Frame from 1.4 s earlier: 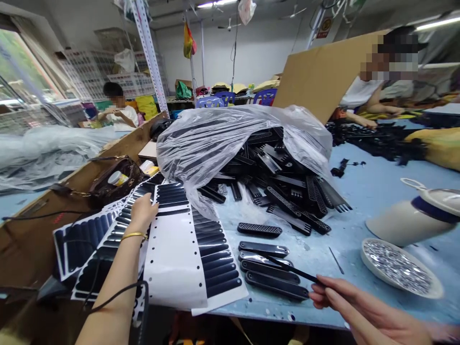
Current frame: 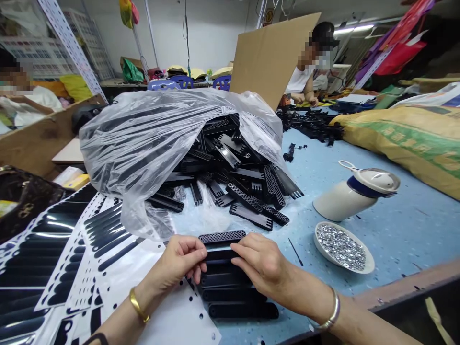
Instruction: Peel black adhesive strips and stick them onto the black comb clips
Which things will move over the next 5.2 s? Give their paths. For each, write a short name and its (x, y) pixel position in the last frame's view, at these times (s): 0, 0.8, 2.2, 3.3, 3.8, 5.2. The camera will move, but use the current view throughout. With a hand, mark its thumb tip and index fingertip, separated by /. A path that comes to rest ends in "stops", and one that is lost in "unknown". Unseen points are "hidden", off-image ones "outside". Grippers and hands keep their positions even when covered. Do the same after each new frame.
black adhesive strip: (223, 255) (230, 241) (219, 243) stops
left hand: (214, 249)/(205, 258) (205, 252)/(207, 246) (203, 250)/(206, 245) (203, 240)/(204, 246) (205, 242)/(205, 245) (205, 253)/(206, 246)
right hand: (236, 254)/(227, 254) (239, 241)/(234, 240) (233, 243)/(225, 239) stops

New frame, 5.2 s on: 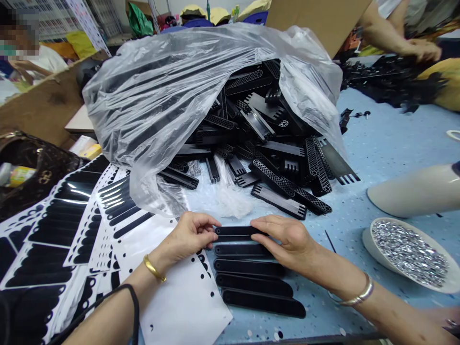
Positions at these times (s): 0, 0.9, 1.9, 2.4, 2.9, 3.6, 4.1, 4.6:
black adhesive strip: (239, 231) (239, 232) (241, 234) (242, 234) (245, 235) stops
right hand: (255, 233)/(247, 229) (255, 235)/(247, 230) (252, 235)/(245, 234) (251, 236)/(244, 231) (257, 238)/(247, 232) (257, 239)/(247, 232) (257, 242)/(248, 232) (260, 240)/(249, 231)

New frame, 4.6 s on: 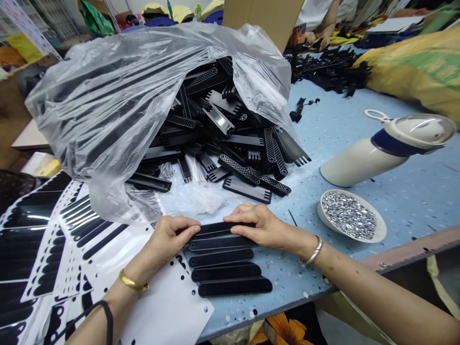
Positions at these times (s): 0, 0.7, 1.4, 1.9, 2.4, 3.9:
left hand: (199, 227)/(203, 231) (198, 227)/(202, 231) (198, 227)/(203, 232) (197, 226)/(201, 231) (217, 224)/(215, 221) outside
right hand: (230, 229)/(221, 222) (249, 210)/(245, 210) (236, 213)/(243, 226) (224, 210)/(243, 224) (233, 218)/(241, 228) (211, 257)/(217, 234)

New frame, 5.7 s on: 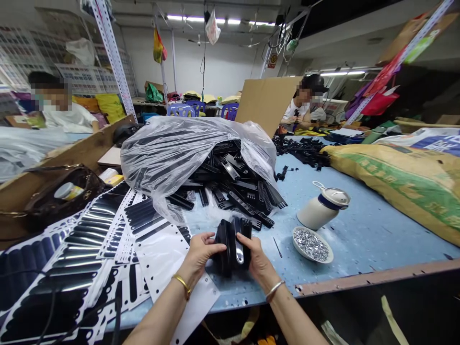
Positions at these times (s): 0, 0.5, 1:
left hand: (227, 246)/(216, 233) (234, 248)/(228, 235) (223, 241)/(220, 234)

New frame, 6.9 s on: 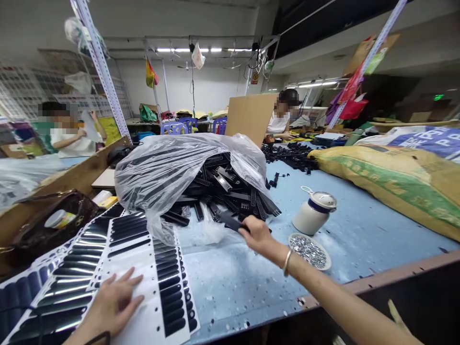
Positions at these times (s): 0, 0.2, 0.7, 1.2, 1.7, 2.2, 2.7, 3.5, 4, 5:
white backing sheet with black strips: (131, 283) (122, 275) (131, 271) stops
black lattice comb clip: (234, 223) (219, 263) (221, 265) (215, 263) (219, 259) (218, 258) (218, 255) stops
black lattice comb clip: (241, 230) (241, 230) (239, 230) (242, 274) (227, 272) (220, 267) (221, 265) (220, 264) (221, 264) (219, 261)
black lattice comb clip: hidden (255, 224) (255, 224) (255, 224) (255, 224) (255, 224) (255, 225) (220, 272) stops
black lattice comb clip: hidden hidden hidden (225, 215) (225, 215) (225, 215) (225, 215) (225, 215) (225, 216) (263, 269)
left hand: (143, 295)/(132, 310) (133, 281)/(128, 289) (180, 275)/(182, 267) (201, 264)/(209, 254) (196, 267)/(209, 254) (201, 269)/(208, 254) (204, 270)/(207, 251) (209, 284)/(211, 254) (211, 289)/(212, 253) (206, 261)/(206, 248)
right hand: (240, 230)/(241, 230) (233, 271)/(232, 270) (251, 239)/(248, 234) (259, 280)/(253, 279) (247, 284)/(243, 267) (248, 256)/(246, 242) (261, 240)/(261, 240) (249, 239)/(247, 238) (228, 210)/(231, 207) (271, 284)/(275, 279)

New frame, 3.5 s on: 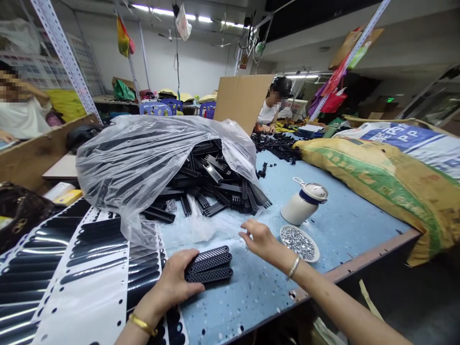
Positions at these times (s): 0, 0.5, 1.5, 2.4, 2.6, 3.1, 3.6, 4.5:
black lattice comb clip: (213, 209) (215, 210) (255, 265) (210, 283) stops
black lattice comb clip: (159, 215) (159, 215) (159, 215) (159, 215) (162, 217) (234, 334) (210, 301) (216, 294)
left hand: (198, 288)/(200, 253) (201, 293)/(201, 252) (196, 266)/(194, 251) (162, 227)/(173, 223) (156, 215)/(165, 212) outside (185, 314)/(190, 304) (184, 274)/(175, 252)
right hand: (241, 234)/(239, 233) (218, 203)/(221, 200) (263, 280)/(267, 275) (235, 287)/(232, 273) (249, 295)/(244, 287) (234, 333)/(228, 318) (237, 300)/(235, 289) (243, 266)/(239, 260)

